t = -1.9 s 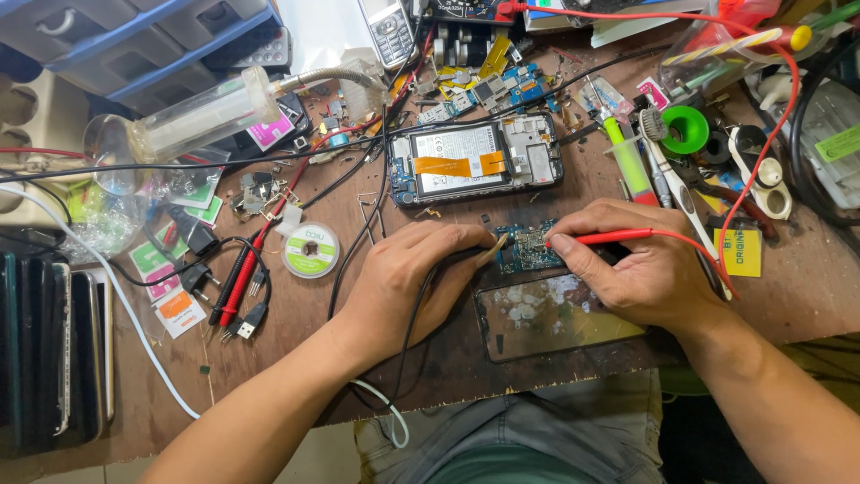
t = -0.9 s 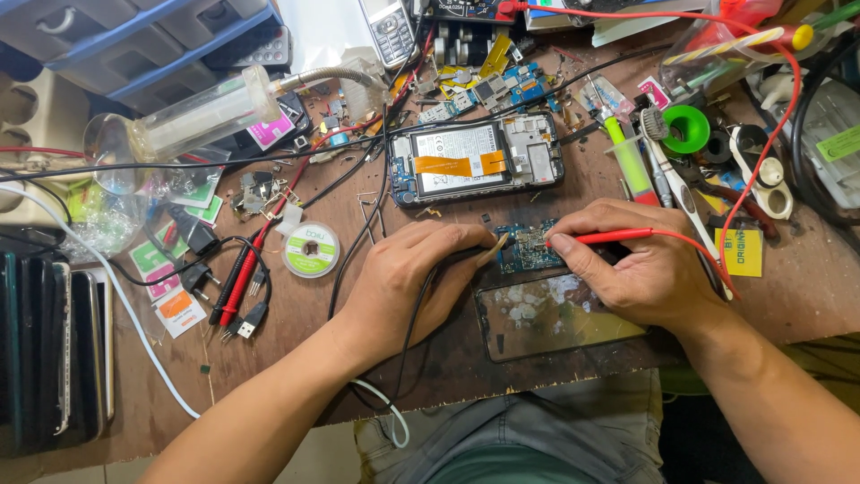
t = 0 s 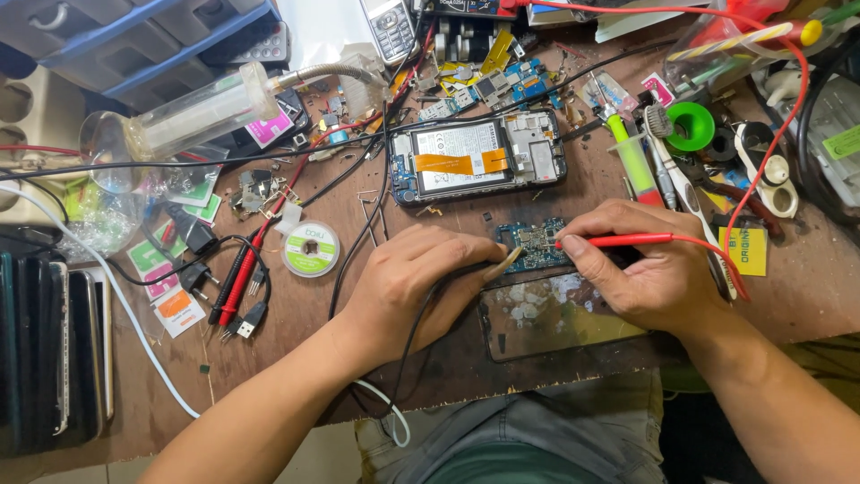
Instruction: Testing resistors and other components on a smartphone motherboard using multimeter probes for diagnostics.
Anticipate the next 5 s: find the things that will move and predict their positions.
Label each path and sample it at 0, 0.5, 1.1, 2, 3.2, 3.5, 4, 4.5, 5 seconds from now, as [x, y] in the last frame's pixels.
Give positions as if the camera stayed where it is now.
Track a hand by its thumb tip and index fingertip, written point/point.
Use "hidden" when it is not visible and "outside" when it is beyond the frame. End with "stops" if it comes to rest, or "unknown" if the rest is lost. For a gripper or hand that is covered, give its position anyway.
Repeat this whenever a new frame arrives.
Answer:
red multimeter probe: [617, 241] [631, 258] [642, 251] [630, 254] [633, 254] [632, 254] [632, 254] [632, 259] [621, 263]
black multimeter probe with taped tip: [481, 269] [486, 279] [485, 282] [494, 282] [507, 284] stops
left hand: [493, 269]/[497, 258] [493, 278]/[503, 267] [496, 281]/[500, 273] [507, 280]/[519, 267] [507, 282]/[536, 266] [514, 279]/[545, 268] [513, 280]/[545, 269] [509, 282]/[537, 267] [512, 281]/[524, 273]
right hand: [566, 237]/[565, 241] [583, 254]/[581, 247] [598, 241]/[592, 239] [589, 246]/[583, 244] [594, 244]/[588, 248] [593, 243]/[587, 247] [593, 244]/[587, 248] [590, 247]/[585, 251] [578, 254]/[573, 254]

